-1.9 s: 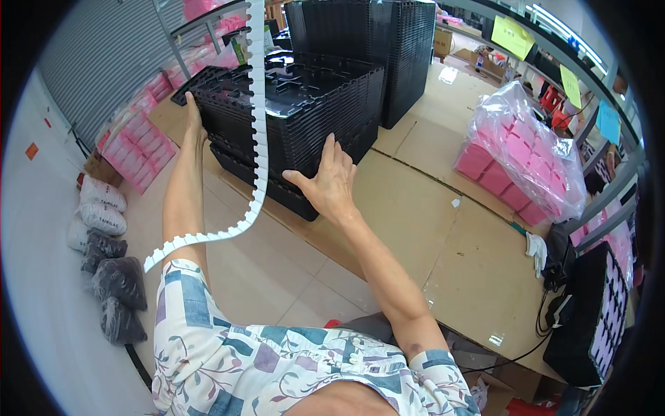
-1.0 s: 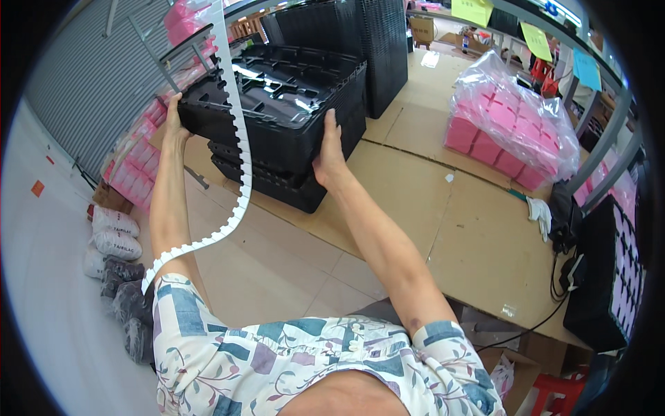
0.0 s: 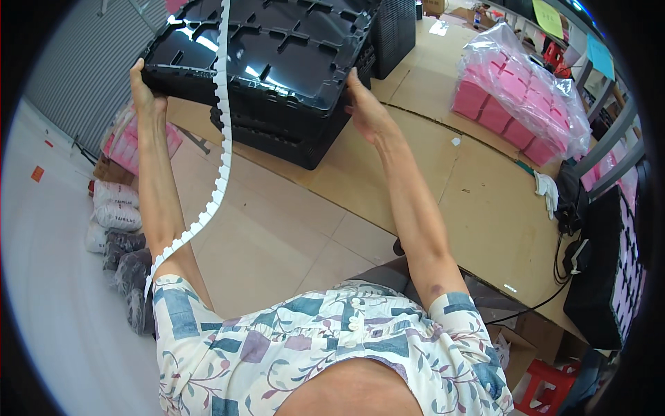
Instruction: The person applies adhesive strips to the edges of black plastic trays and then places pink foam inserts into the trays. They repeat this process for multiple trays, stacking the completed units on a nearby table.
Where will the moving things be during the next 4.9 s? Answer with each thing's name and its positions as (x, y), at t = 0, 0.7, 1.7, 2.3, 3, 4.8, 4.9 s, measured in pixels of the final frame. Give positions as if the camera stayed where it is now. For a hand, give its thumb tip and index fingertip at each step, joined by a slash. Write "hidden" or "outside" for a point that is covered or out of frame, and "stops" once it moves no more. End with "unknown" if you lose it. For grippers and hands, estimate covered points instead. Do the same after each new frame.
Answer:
stack of black plastic trays: (260, 52) (375, 164) (454, 188) (453, 191) (458, 184) stops
stack of black plastic trays: (286, 137) (286, 137) (286, 137) (287, 102) (277, 103) (299, 96) (299, 96)
long white notched adhesive strip: (226, 161) (226, 161) (226, 161) (226, 161) (226, 161) (323, 111) (320, 117)
left hand: (141, 60)/(152, 59) (218, 179)/(234, 163) (357, 194)/(349, 181) (310, 142)/(300, 119) (323, 134)/(307, 109) (337, 171)/(350, 156) (329, 168)/(342, 156)
right hand: (351, 68)/(336, 70) (489, 248)/(451, 229) (555, 255)/(534, 240) (566, 250)/(548, 245) (573, 290)/(561, 270) (531, 342)/(553, 317) (521, 346)/(538, 320)

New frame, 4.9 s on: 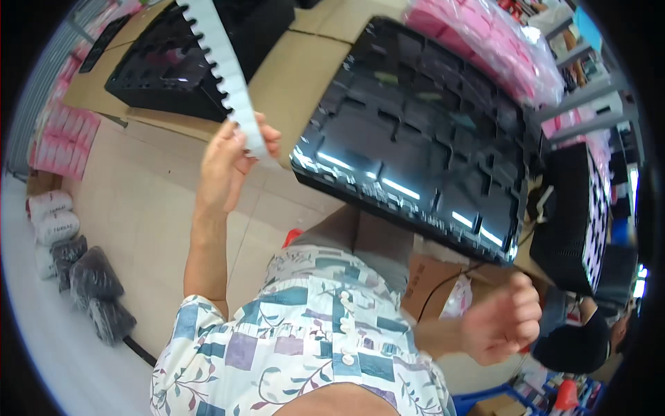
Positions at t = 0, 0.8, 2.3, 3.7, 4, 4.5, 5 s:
long white notched adhesive strip: (229, 73) (257, 173) (251, 161) (244, 113) (237, 125) (235, 142) (234, 145)
small white adhesive tab: hidden hidden hidden (360, 154) (364, 163) (370, 180) (373, 179)
left hand: (247, 141)/(263, 119) (259, 157)/(271, 145) (289, 206)/(289, 186) (342, 213)/(338, 213) (344, 224)/(341, 224) (349, 242)/(346, 241) (351, 244)/(351, 243)
right hand: (501, 342)/(519, 320) (308, 245)/(294, 228) (322, 239)/(325, 226) (371, 147)/(381, 148) (376, 159)/(383, 157) (389, 166)/(394, 166) (393, 170)/(400, 172)

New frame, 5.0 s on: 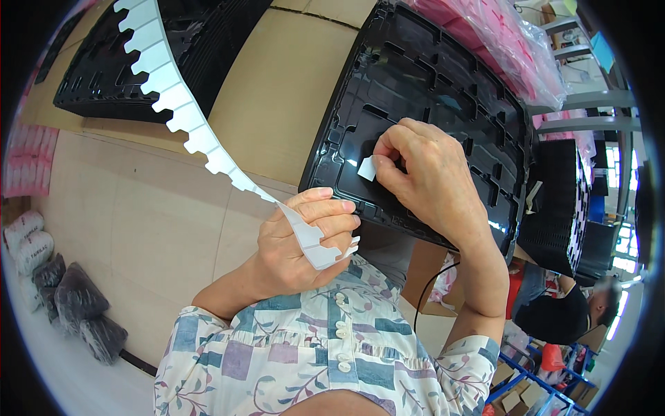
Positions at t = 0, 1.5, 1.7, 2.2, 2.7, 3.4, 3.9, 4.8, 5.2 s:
long white notched adhesive strip: (206, 144) hidden (217, 123) (229, 128) (280, 69) (278, 31) (248, 47) outside (215, 6)
small white adhesive tab: (367, 168) (365, 160) (365, 158) (406, 136) hidden hidden hidden hidden hidden
right hand: (388, 157)/(395, 159) (390, 149)/(401, 141) (374, 160)/(386, 151) (413, 137)/(412, 135) (393, 174)/(390, 156) (429, 171)/(428, 160) (402, 20)/(406, 22) (418, 32)/(399, 26) (401, 23)/(400, 42)

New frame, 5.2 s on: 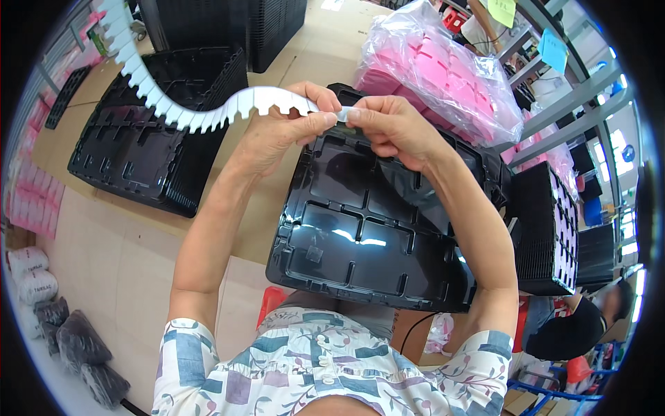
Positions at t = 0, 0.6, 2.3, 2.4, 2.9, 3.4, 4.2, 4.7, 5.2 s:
long white notched adhesive strip: (197, 120) (199, 126) (200, 114) (190, 126) (185, 161) (203, 175) (209, 184) (206, 156) (202, 132)
left hand: (333, 119)/(331, 110) (324, 132)/(335, 124) (309, 72)/(313, 70) (295, 68)/(296, 62) (299, 135)/(291, 130) (329, 181)/(322, 178) (321, 209)/(311, 190) (305, 136)/(295, 124) (313, 102)/(309, 100)
right hand: (348, 113)/(351, 130) (341, 103)/(352, 100) (356, 112)/(344, 103) (358, 102)/(347, 101) (359, 125)/(356, 134) (374, 124)/(366, 113) (369, 141)/(349, 119) (355, 130)/(352, 132) (349, 129)/(351, 140)

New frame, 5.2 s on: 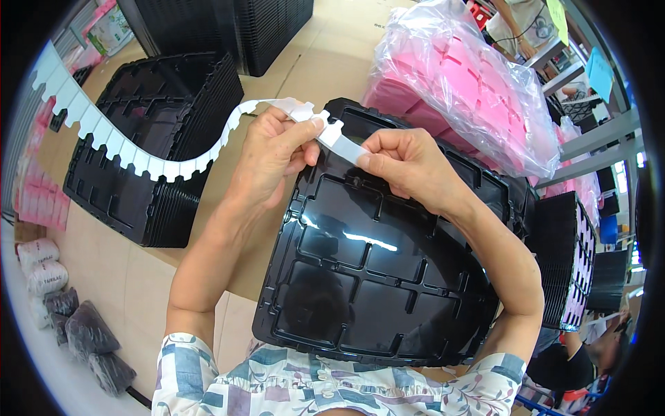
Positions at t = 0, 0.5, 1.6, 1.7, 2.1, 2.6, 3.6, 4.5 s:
long white notched adhesive strip: (187, 166) (187, 178) (194, 182) (197, 177) (197, 168) (201, 157) (160, 200) (133, 236)
left hand: (318, 124)/(314, 121) (325, 157)/(334, 147) (334, 163)/(344, 152) (331, 158)/(343, 148) (332, 113)/(331, 108) (329, 106)/(329, 102) (294, 120)/(325, 116) (258, 257)/(285, 264)
right hand: (361, 160)/(363, 172) (369, 128)/(365, 124) (383, 155)/(359, 141) (383, 146)/(361, 130) (381, 141)/(357, 134) (379, 135)/(361, 125) (355, 165)/(361, 180) (314, 291)/(319, 300)

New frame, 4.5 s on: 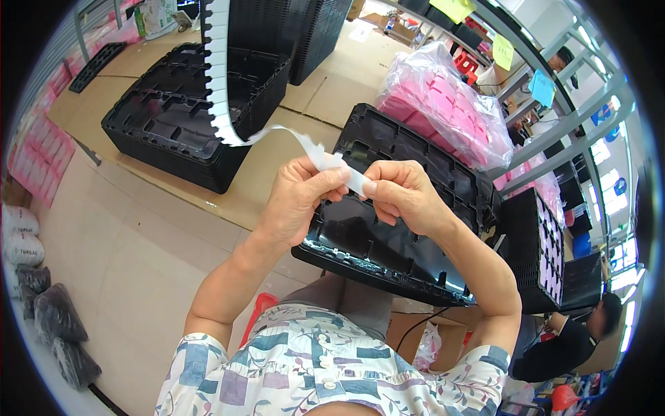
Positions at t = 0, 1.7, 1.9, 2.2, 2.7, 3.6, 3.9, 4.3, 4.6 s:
long white notched adhesive strip: (229, 135) (210, 99) (207, 100) (205, 96) (184, 70) (258, 182) (281, 143) (266, 143) (266, 154)
left hand: (331, 162)/(345, 173) (328, 172)/(331, 174) (334, 172)/(339, 168) (341, 171)/(344, 164) (326, 148)/(331, 142) (364, 151)/(369, 141) (360, 112)/(364, 111) (359, 141)/(366, 134) (358, 140)/(364, 134)

